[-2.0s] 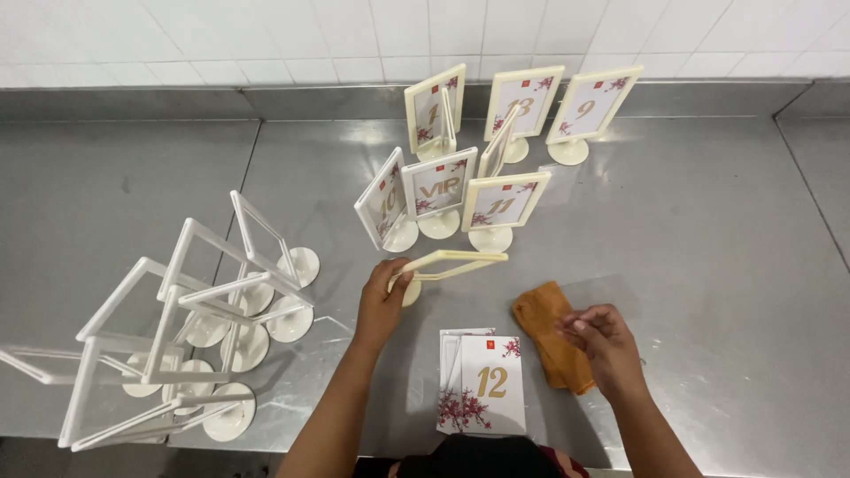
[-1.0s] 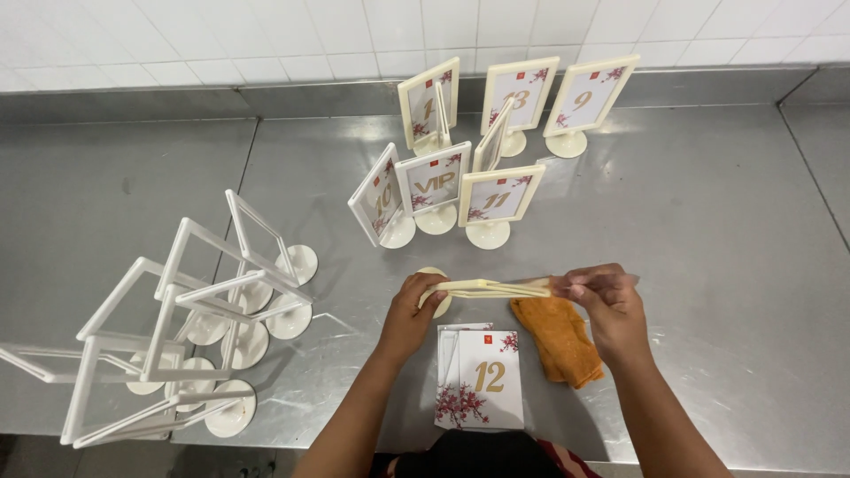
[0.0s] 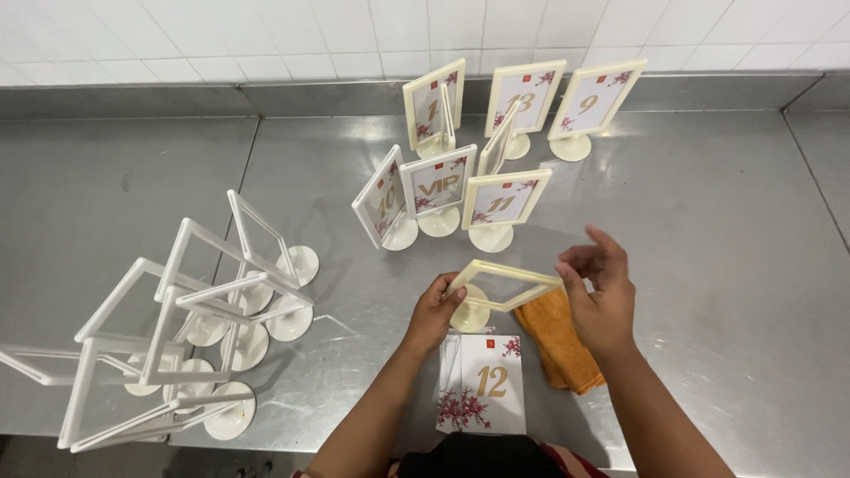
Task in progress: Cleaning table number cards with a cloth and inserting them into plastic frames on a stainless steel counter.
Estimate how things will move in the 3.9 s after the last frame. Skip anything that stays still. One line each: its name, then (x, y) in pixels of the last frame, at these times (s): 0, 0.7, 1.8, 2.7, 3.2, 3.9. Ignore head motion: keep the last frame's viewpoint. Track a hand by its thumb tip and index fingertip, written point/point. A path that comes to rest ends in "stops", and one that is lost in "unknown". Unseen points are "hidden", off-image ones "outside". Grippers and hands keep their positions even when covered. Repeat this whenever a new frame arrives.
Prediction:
cream plastic frame stand: (497, 288) (487, 284) (485, 279) (469, 229) stops
table number 12 card: (493, 382) (493, 382) (493, 382) (492, 382) (490, 368) (467, 334)
left hand: (459, 288)/(462, 277) (459, 286)/(459, 283) (456, 319)/(441, 284) (476, 371)/(477, 333) (475, 330)/(467, 334) (427, 303)/(483, 305)
right hand: (562, 267)/(590, 231) (517, 294)/(545, 238) (510, 326)/(522, 282) (501, 370)/(508, 342) (518, 323)/(515, 329) (569, 324)/(561, 298)

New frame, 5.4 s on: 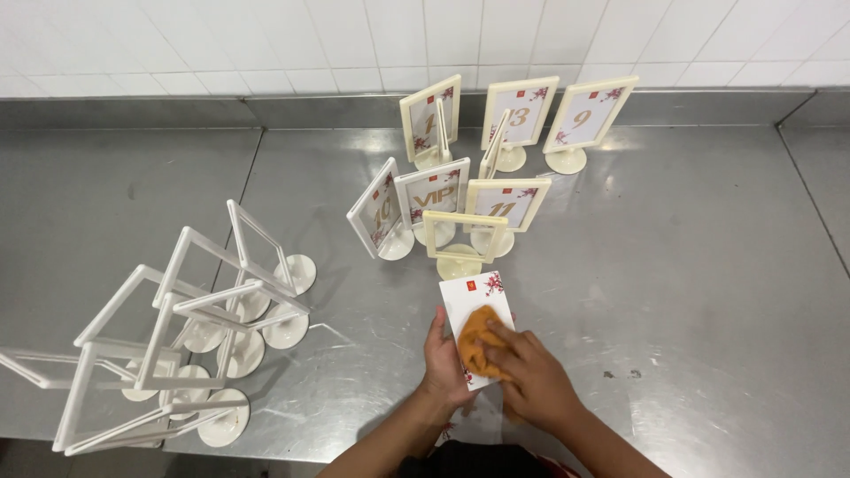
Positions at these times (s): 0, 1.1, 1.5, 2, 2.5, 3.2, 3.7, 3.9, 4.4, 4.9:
orange cloth: (483, 343) (488, 337) (471, 339) (485, 317) (488, 331) (479, 353) (478, 365) (495, 343) (499, 339) (490, 346)
right hand: (508, 372)/(480, 345) (514, 363)/(487, 346) (501, 366)/(466, 342) (504, 346)/(489, 326) (514, 362)/(481, 329) (504, 383)/(472, 353) (509, 389)/(479, 364) (516, 369)/(496, 343) (523, 371)/(503, 338) (496, 358)/(504, 333)

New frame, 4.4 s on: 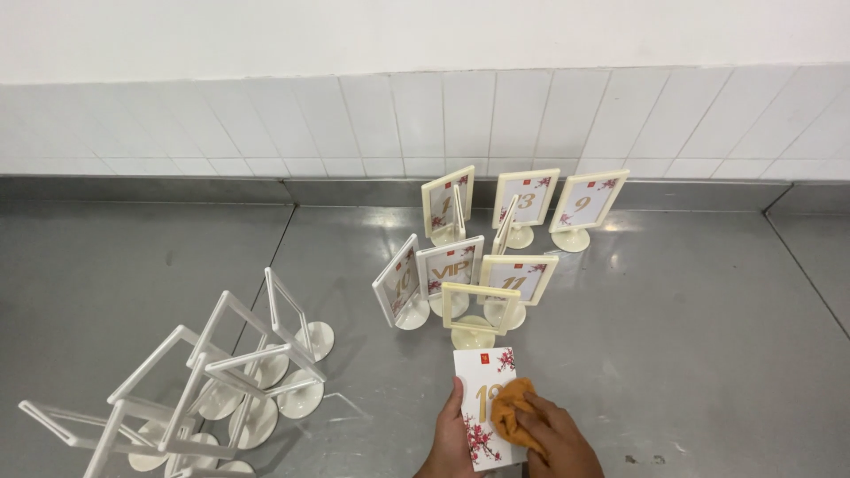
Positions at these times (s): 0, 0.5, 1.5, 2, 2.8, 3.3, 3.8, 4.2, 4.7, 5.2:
table number 12 card: (490, 406) (489, 403) (495, 418) (503, 424) (483, 395) (489, 389) (486, 397) (473, 395) (489, 400) (495, 402)
orange cloth: (514, 412) (505, 420) (491, 419) (512, 392) (501, 424) (571, 418) (571, 418) (562, 412) (492, 435) (481, 434)
left hand: (459, 377)/(508, 374) (458, 379)/(494, 375) (459, 391)/(499, 387) (466, 391)/(516, 398) (465, 372)/(500, 376) (477, 378)/(482, 377) (466, 378)/(512, 383) (429, 369)/(485, 357) (453, 379)/(506, 378) (460, 380)/(511, 389)
right hand: (539, 449)/(517, 412) (511, 434)/(518, 408) (497, 417)/(495, 400) (526, 427)/(514, 388) (524, 468)/(503, 429) (532, 431)/(527, 392) (494, 468)/(481, 415) (549, 443)/(546, 404) (521, 459)/(488, 416) (507, 465)/(478, 432)

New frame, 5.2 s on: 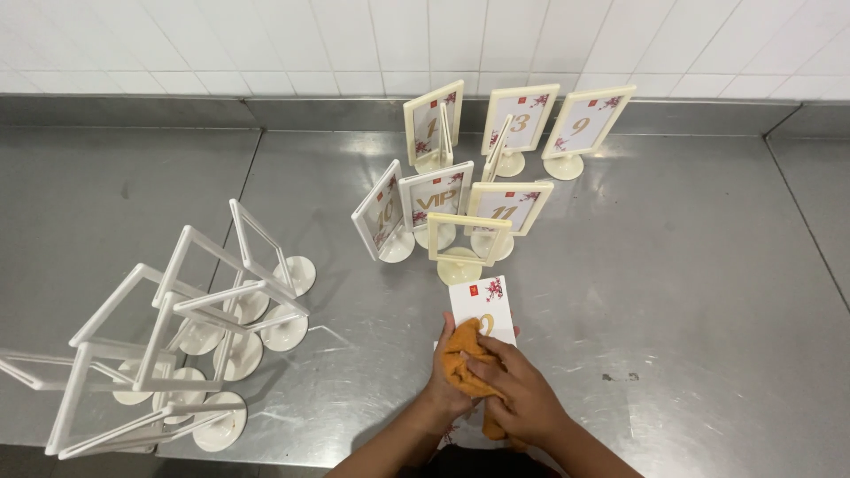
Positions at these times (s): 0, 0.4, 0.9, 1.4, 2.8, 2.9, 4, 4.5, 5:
table number 12 card: (483, 332) (480, 338) (480, 340) (474, 336) (477, 335) (476, 334) (478, 337) (485, 350) (495, 354)
orange cloth: (470, 364) (481, 341) (479, 343) (469, 357) (472, 372) (472, 370) (497, 350) (501, 337) (505, 334)
left hand: (448, 311)/(499, 320) (449, 317)/(497, 312) (436, 317)/(491, 312) (427, 311)/(496, 320) (459, 311)/(497, 324) (456, 310)/(493, 323) (443, 311)/(498, 312) (450, 322)/(503, 323) (468, 326)/(516, 330)
right hand: (494, 389)/(466, 361) (496, 360)/(476, 325) (498, 367)/(472, 337) (495, 379)/(466, 355) (500, 396)/(469, 371) (500, 394)/(470, 372) (518, 375)/(496, 343) (517, 361)/(505, 328) (523, 354)/(507, 320)

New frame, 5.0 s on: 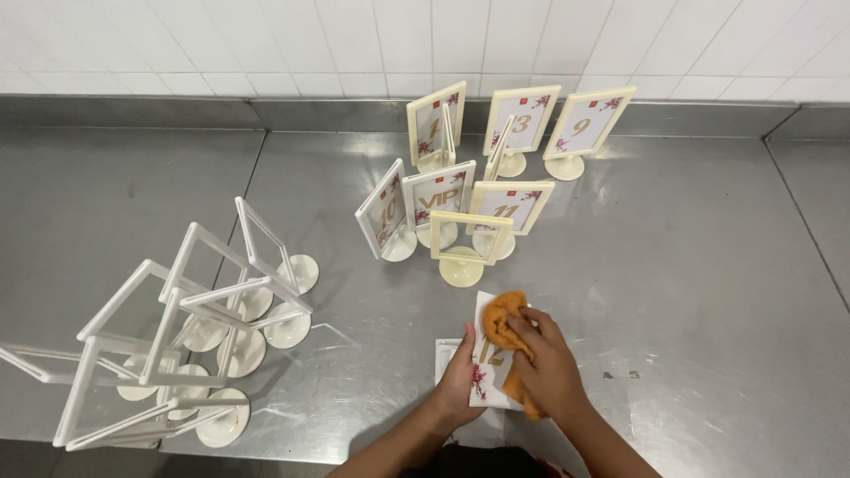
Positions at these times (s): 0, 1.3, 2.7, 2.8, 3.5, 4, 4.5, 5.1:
cream plastic frame stand: (469, 240) (469, 240) (469, 240) (469, 240) (469, 240) (469, 240) (468, 240) (484, 285)
table number 12 card: (497, 351) (479, 329) (488, 340) (485, 341) (512, 345) (541, 353) stops
orange cloth: (507, 331) (484, 351) (501, 337) (519, 327) (554, 356) stops
left hand: (470, 322)/(518, 327) (432, 305)/(492, 317) (472, 321)/(502, 320) (473, 326)/(495, 327) (499, 339)/(501, 333) (463, 314)/(465, 314) (437, 255)/(427, 233) (445, 283)/(445, 258)
right hand: (524, 351)/(509, 318) (503, 382)/(478, 353) (516, 362)/(496, 328) (528, 348)/(519, 316) (526, 347)/(519, 333) (554, 352)/(573, 319) (496, 277)/(509, 241) (503, 282)/(507, 277)

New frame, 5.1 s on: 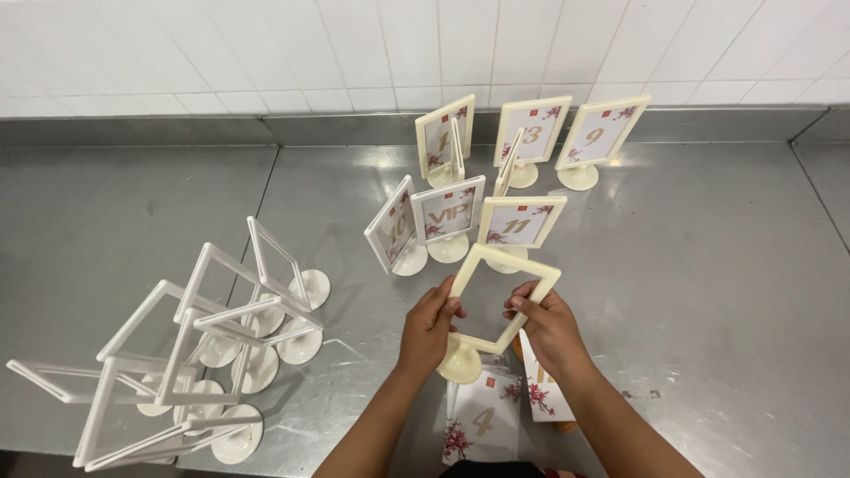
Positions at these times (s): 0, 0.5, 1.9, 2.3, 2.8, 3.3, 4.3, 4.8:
cream plastic frame stand: (494, 303) (485, 328) (477, 365) (484, 365) (487, 366) (484, 348) (486, 324) (479, 293)
table number 12 card: (550, 373) (556, 371) (569, 281) (546, 297) (537, 307) (512, 306) (506, 291) (481, 286)
left hand: (454, 300)/(454, 274) (444, 315)/(448, 296) (448, 351)/(448, 347) (455, 349)/(457, 342) (458, 355)/(464, 344) (463, 345)/(460, 329) (462, 323)/(462, 316) (457, 295)/(459, 284)
right hand: (513, 298)/(517, 293) (556, 340)/(572, 317) (605, 298)/(606, 286) (578, 309)/(575, 292) (574, 311)/(585, 277) (572, 307)/(567, 283) (551, 294)/(568, 250) (503, 294)/(506, 277)

